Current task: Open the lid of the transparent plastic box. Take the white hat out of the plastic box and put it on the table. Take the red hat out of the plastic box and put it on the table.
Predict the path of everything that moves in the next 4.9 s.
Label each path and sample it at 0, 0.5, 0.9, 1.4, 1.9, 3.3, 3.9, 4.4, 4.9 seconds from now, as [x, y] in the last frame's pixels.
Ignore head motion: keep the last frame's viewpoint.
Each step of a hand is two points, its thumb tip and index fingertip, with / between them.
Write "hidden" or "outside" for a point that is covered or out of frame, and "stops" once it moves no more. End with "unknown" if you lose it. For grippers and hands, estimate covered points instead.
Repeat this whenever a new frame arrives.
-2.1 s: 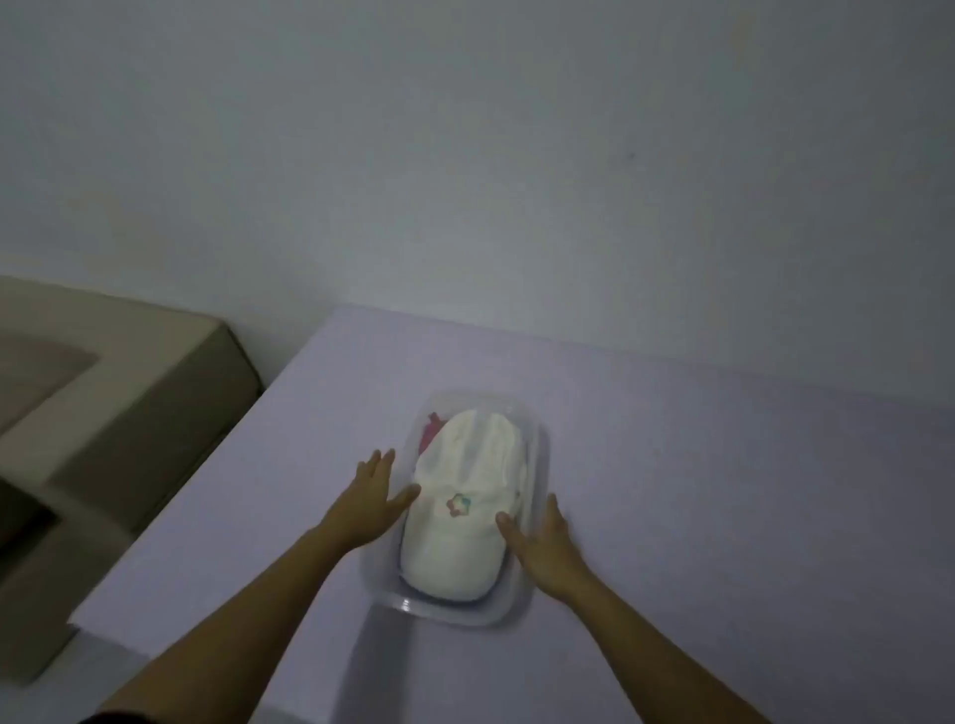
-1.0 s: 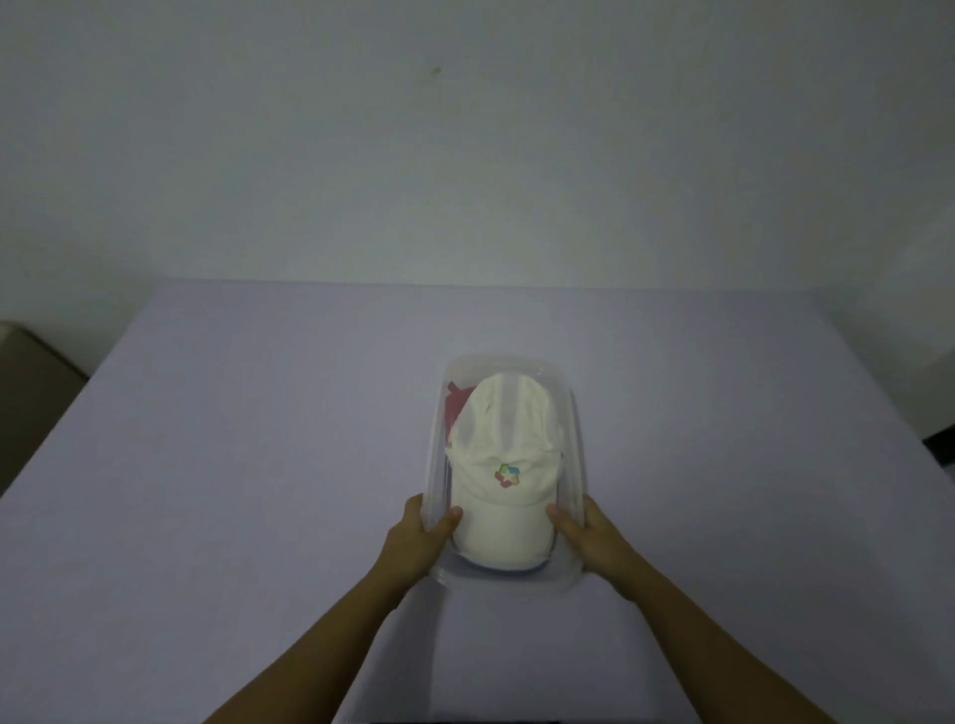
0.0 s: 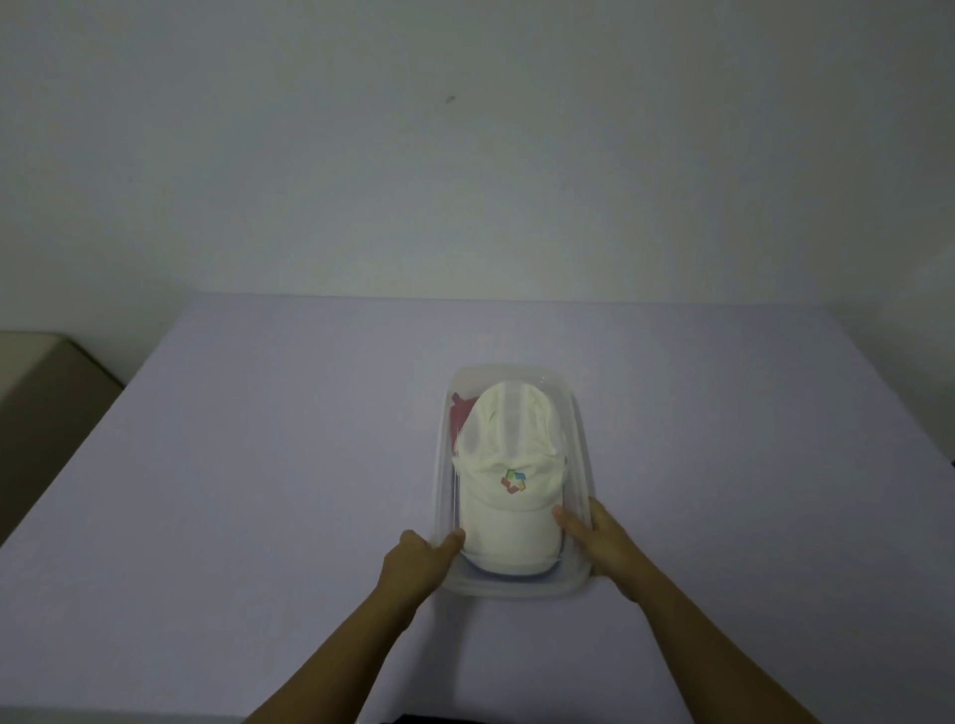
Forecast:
transparent plastic lid: [513, 479] [492, 452] [354, 461] [377, 483] stops
white cap with colorful logo: [513, 479] [513, 479] [507, 479] [506, 477] [510, 456] [627, 395] [643, 401] stops
red cap with black patch: [460, 413] [460, 413] [460, 413] [460, 413] [460, 413] [460, 413] [505, 467] [590, 389] [779, 509]
left hand: [459, 526]/[424, 549] [423, 490]/[416, 478] [264, 508]/[259, 489] [320, 538]/[311, 525] [369, 488]/[341, 463] [441, 495]/[424, 451] [444, 487]/[424, 450] [451, 493]/[430, 453] [495, 467]/[468, 467]
right hand: [552, 504]/[557, 496] [576, 477]/[579, 472] [525, 567]/[506, 480] [535, 562]/[504, 475] [546, 526]/[520, 462] [652, 468]/[626, 409] [527, 538]/[508, 462] [626, 473]/[648, 417] [813, 604]/[808, 528]

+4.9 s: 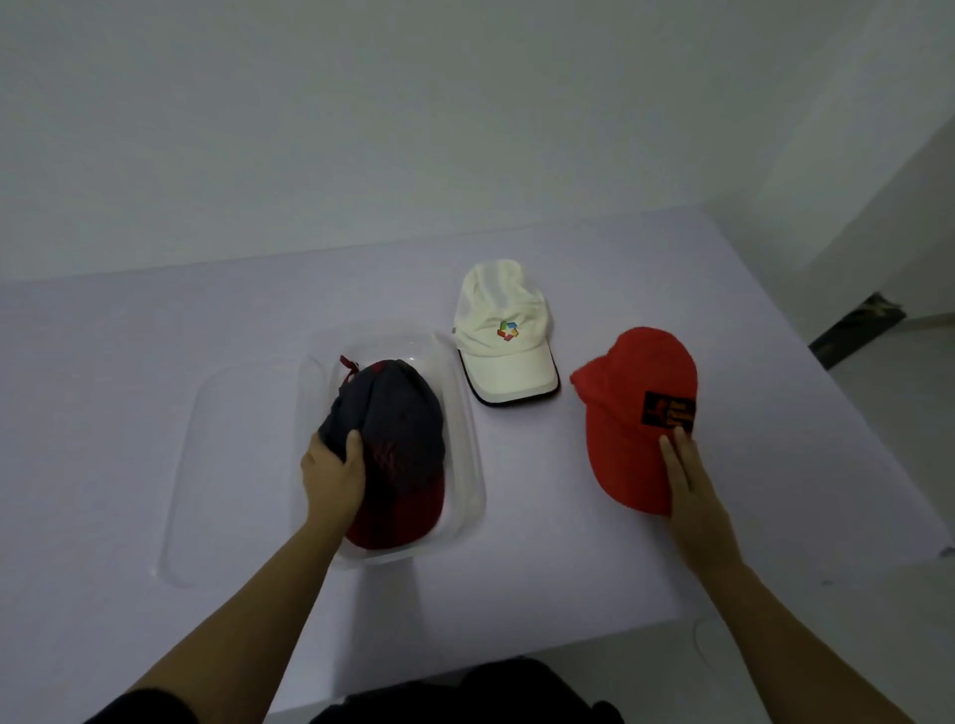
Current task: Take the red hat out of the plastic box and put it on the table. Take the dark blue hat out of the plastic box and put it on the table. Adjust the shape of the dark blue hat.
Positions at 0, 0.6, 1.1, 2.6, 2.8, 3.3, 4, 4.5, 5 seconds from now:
red cap with black patch: [642, 418] [654, 389] stops
dark blue cap with maroon brim: [388, 452] [389, 457] [377, 428] [556, 459] [546, 460] [548, 454] [540, 436] [560, 421] [568, 415]
left hand: [355, 431]/[334, 435] [398, 426]/[328, 440] [331, 390]/[310, 409] [502, 474]/[487, 425] [462, 495]/[436, 442] [520, 519]/[516, 456] [549, 494]/[549, 433] [575, 477]/[573, 431] [565, 467]/[577, 422]
right hand: [677, 498]/[663, 432] [676, 478]/[667, 423] [430, 414]/[463, 384] [578, 474]/[590, 424] [588, 509]/[568, 451] [591, 532]/[576, 460] [605, 498]/[598, 433] [598, 466]/[592, 415] [604, 477]/[610, 399]

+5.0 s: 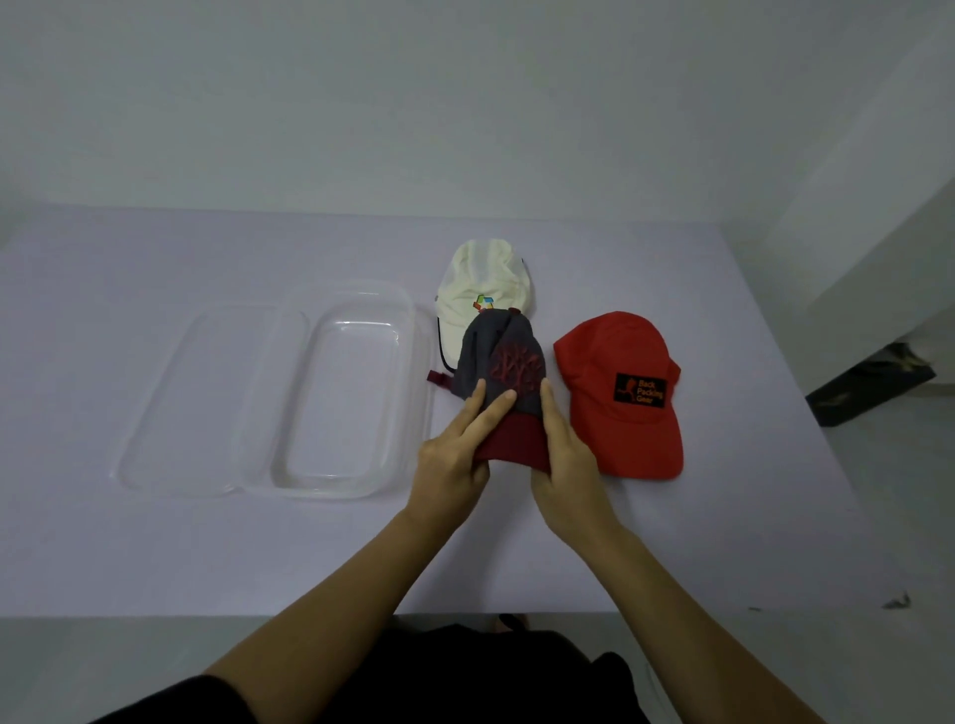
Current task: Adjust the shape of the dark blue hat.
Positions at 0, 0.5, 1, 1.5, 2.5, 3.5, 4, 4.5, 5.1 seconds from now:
dark blue cap with maroon brim: [504, 387] [508, 383] [504, 389] [493, 391] [512, 396] [494, 452] [496, 455] [500, 446] [498, 445]
left hand: [489, 433]/[506, 390] [474, 437]/[484, 381] [446, 289]/[471, 301] [486, 307]/[501, 315] [509, 282]/[527, 299] [456, 403]/[473, 397] [455, 385]/[455, 398] [441, 374]/[448, 396] [436, 373]/[441, 390]
right hand: [531, 453]/[546, 376] [537, 453]/[534, 374] [551, 465]/[509, 387] [535, 494]/[512, 399] [551, 317]/[524, 329] [534, 395]/[521, 400] [546, 400]/[542, 424] [544, 392]/[537, 408] [535, 390]/[532, 416]

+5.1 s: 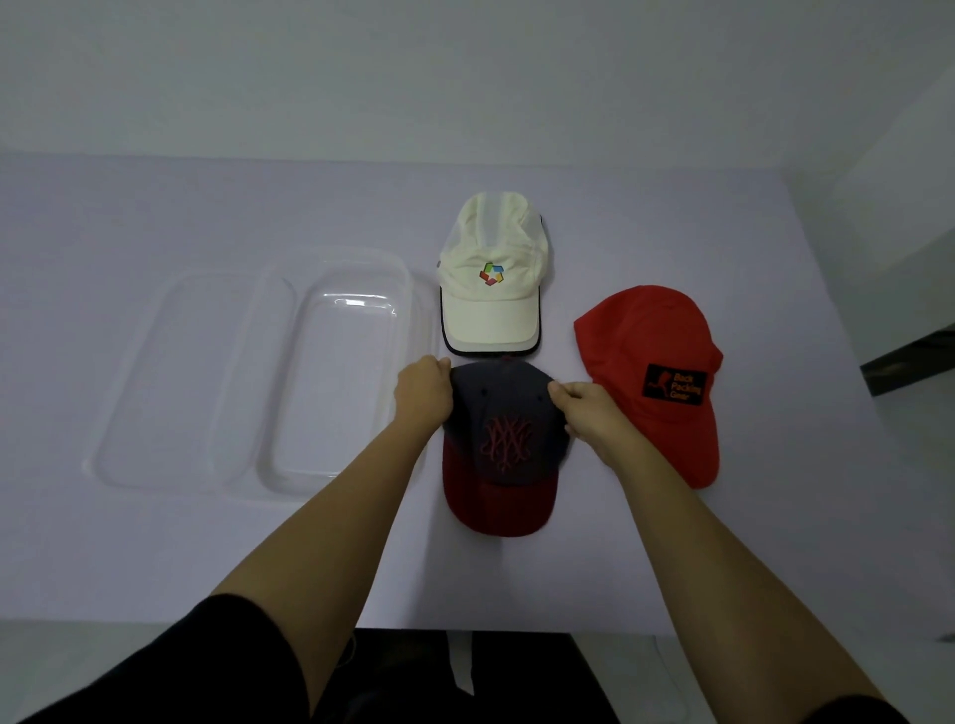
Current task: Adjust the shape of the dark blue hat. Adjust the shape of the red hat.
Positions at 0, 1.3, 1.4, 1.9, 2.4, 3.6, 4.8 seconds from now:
red cap with black patch: [655, 384] [681, 374] [688, 368] [692, 356] [657, 378] [688, 380] [654, 441]
dark blue cap with maroon brim: [504, 445] [486, 434] stops
left hand: [435, 361]/[439, 384] [652, 428]/[635, 347] [660, 422]/[636, 342] [649, 428]/[637, 344] [639, 440]/[656, 371] [685, 469]/[626, 368] [691, 318]/[694, 315]
right hand: [549, 382]/[545, 409] [734, 443]/[761, 387] [736, 437]/[762, 379] [770, 419]/[785, 349] [699, 459]/[731, 380] [726, 488]/[790, 405] [747, 441]/[727, 322]

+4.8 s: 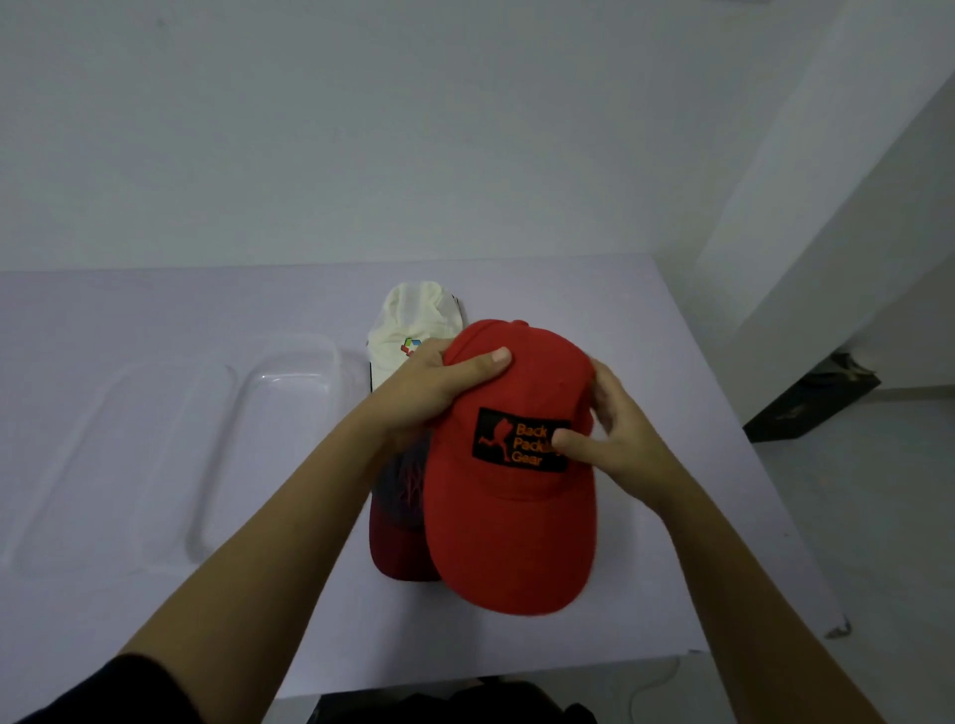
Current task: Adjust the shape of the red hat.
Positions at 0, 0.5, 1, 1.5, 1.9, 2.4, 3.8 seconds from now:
red cap with black patch: [515, 460] [548, 486] [561, 491] [560, 485] [557, 474] stops
left hand: [508, 354]/[522, 355] [539, 398]/[543, 403] [553, 423]/[544, 423] [532, 424]/[528, 438] [512, 417]/[511, 426] [511, 407]/[513, 425] [542, 379]/[536, 403]
right hand: [546, 437]/[549, 359] [572, 459]/[564, 417] [574, 460]/[581, 442] [582, 457]/[589, 441] [575, 435]/[582, 426] [589, 413]/[593, 430] [598, 390]/[598, 423]

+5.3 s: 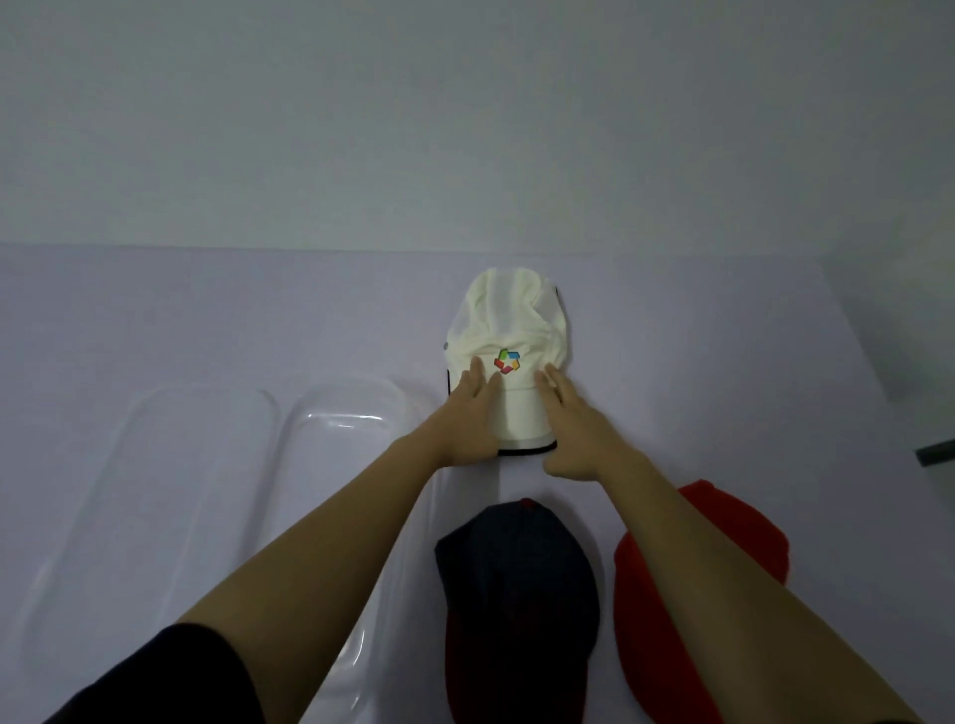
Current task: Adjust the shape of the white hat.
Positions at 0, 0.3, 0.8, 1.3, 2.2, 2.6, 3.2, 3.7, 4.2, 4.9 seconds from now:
white cap with colorful logo: [506, 361] [502, 353] [511, 324] [508, 351] [507, 387] [514, 419] [524, 458] [490, 506] [499, 497] [533, 436]
left hand: [489, 437]/[493, 367] [493, 446]/[508, 377] [502, 392]/[483, 335] [462, 407]/[472, 366] [476, 462]/[477, 388] [516, 483]/[517, 413] [482, 350]/[499, 375] [480, 370]/[473, 399] [441, 330]/[454, 370] [403, 328]/[442, 341]
right hand: [548, 457]/[541, 370] [527, 438]/[540, 373] [518, 393]/[561, 331] [523, 420]/[557, 350] [617, 364]/[606, 321] [539, 350]/[543, 355] [503, 401]/[529, 362] [525, 392]/[538, 406] [631, 365]/[584, 326] [624, 403]/[545, 394]

